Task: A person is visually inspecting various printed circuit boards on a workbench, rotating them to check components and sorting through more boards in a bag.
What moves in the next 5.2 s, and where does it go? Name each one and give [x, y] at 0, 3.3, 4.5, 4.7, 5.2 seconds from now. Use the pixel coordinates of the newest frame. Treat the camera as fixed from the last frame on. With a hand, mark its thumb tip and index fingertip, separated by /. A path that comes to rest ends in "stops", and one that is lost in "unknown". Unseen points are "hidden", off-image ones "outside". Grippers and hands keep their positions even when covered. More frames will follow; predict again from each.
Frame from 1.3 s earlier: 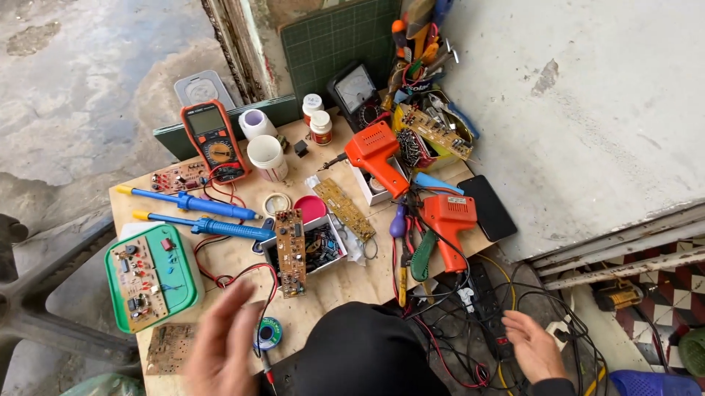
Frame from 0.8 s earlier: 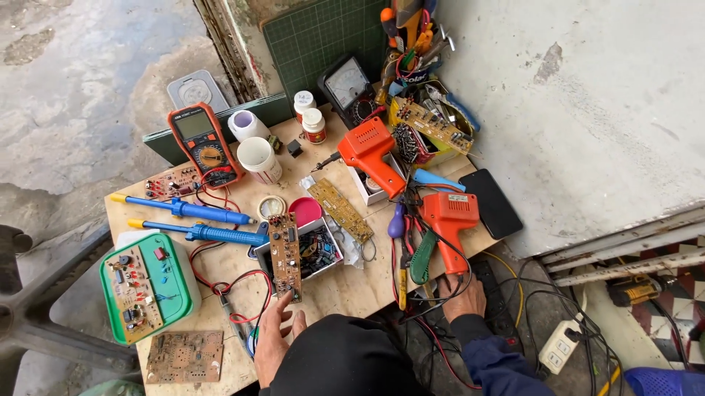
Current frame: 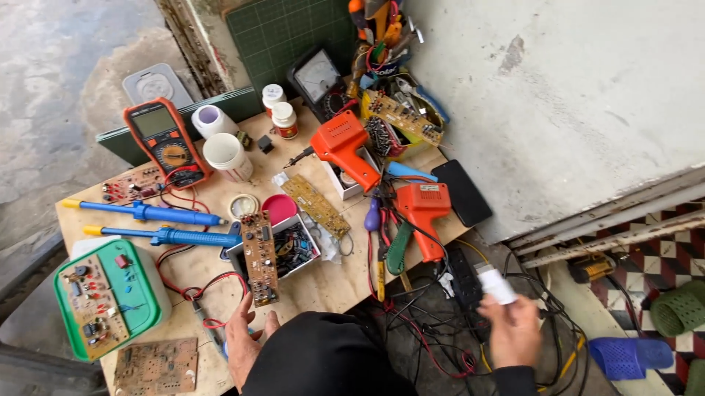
red and black wire pair: hidden hidden hidden [208, 385] [335, 293]
white power adapter: [496, 285] [478, 271] [473, 275] [486, 297] hidden
right hand: [490, 299]/[505, 297] [477, 277]/[479, 260] [459, 282]/[464, 264] [398, 362]/[356, 304] [426, 309]/[403, 288]

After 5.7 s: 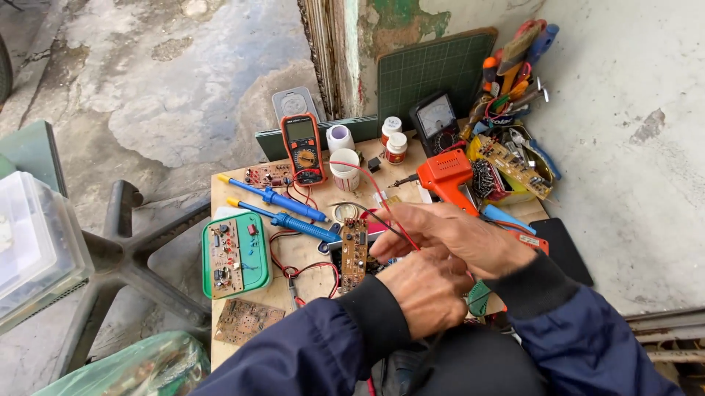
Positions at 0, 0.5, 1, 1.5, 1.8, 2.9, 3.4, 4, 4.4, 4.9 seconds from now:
red and black wire pair: [405, 236] [433, 259] [383, 283] [378, 353] [386, 346] [401, 325] [406, 325] [408, 336] [407, 335] [405, 331]
left hand: [448, 308]/[437, 306] [398, 285]/[404, 269] [363, 267]/[379, 260] [376, 328]/[386, 322] [365, 321]/[378, 312] [373, 279]/[347, 260] [369, 280]/[343, 253] [366, 268]/[357, 259] stops
right hand: [391, 217]/[373, 233] [405, 235]/[403, 259] [386, 296]/[392, 292] [373, 311]/[371, 305] [400, 291]/[398, 288] [400, 297]/[389, 304] [405, 298]/[395, 301] stops

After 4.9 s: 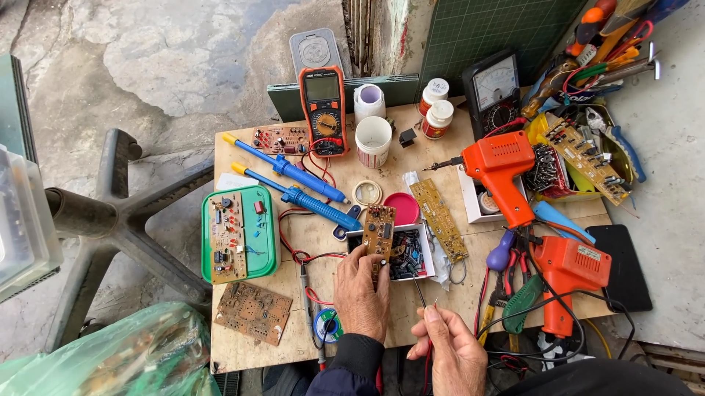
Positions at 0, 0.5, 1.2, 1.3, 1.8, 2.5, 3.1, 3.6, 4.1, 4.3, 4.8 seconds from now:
long brown circuit board with green underside: [378, 241] [375, 243] [406, 305] [405, 309] [405, 325] [405, 328] stops
red and black wire pair: [428, 351] [430, 337] [424, 356] [423, 360] outside outside outside stops
left hand: [384, 268]/[379, 261] [375, 267]/[376, 262] [413, 346]/[409, 331] [415, 350]/[410, 336] [384, 339]/[387, 311] [391, 333]/[388, 304] [387, 331]/[388, 306] stops
right hand: [434, 309]/[418, 315] [440, 298]/[426, 298] [443, 302]/[433, 292] [444, 304]/[435, 293] [444, 303]/[434, 299] [442, 304]/[434, 307] [439, 304]/[431, 307] stops

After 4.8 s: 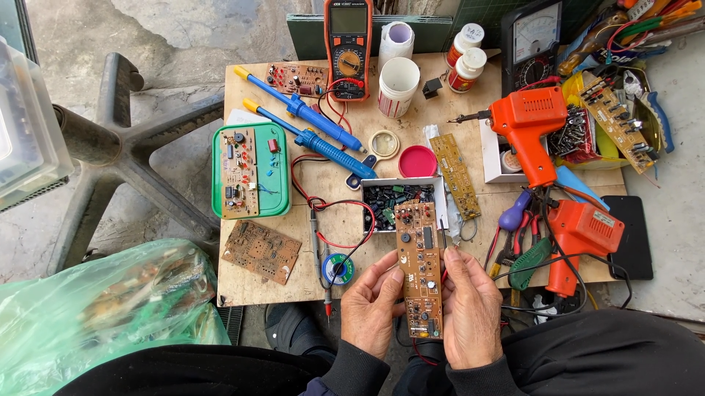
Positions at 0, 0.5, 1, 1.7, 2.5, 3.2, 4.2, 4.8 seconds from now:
left hand: [398, 271]/[401, 253] [399, 271]/[401, 252] [399, 271]/[400, 251] [398, 272]/[399, 251] [399, 273]/[398, 253] [400, 272]/[400, 254] [414, 275]/[405, 249] [408, 272]/[411, 249]
right hand: [452, 253]/[444, 252] [452, 253]/[444, 252] [451, 253]/[445, 253] [450, 254]/[443, 254] [449, 254]/[443, 254] [448, 254]/[442, 254] [447, 254]/[436, 253] [439, 254]/[427, 254]

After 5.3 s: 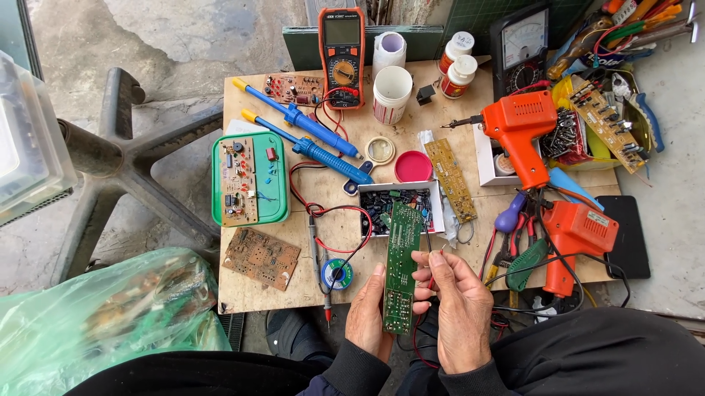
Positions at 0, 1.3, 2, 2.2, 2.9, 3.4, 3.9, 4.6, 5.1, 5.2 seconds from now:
long brown circuit board with green underside: [401, 267] [420, 260] [414, 259] [406, 271] [392, 246] [393, 216] stops
red and black wire pair: [419, 327] [417, 345] [420, 357] [417, 311] [417, 310] [424, 305] [425, 305] [405, 307] [405, 299] [407, 299]
left hand: [379, 267]/[413, 271] [430, 293]/[411, 253] [422, 293]/[402, 253] [416, 284]/[408, 259] [396, 263]/[386, 247] [389, 227]/[384, 216] [379, 229]/[375, 217] [386, 242]/[390, 242] [373, 232]/[376, 232] [369, 231]/[375, 227]
right hand: [435, 255]/[418, 255] [446, 257]/[438, 255] [443, 258]/[437, 256] [442, 257]/[435, 256] [435, 259]/[424, 258] [444, 257]/[430, 257] [429, 256]/[416, 258] [400, 261]/[389, 261] [413, 245]/[412, 230] [408, 238]/[409, 228]

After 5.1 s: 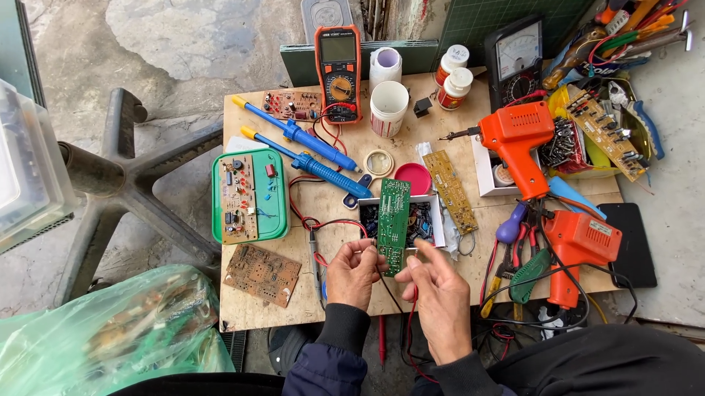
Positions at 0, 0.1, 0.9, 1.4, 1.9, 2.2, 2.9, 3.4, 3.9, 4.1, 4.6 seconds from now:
right hand: [412, 259]/[411, 244] [408, 252]/[409, 242] [393, 241]/[391, 239] [390, 241]/[389, 243] stops

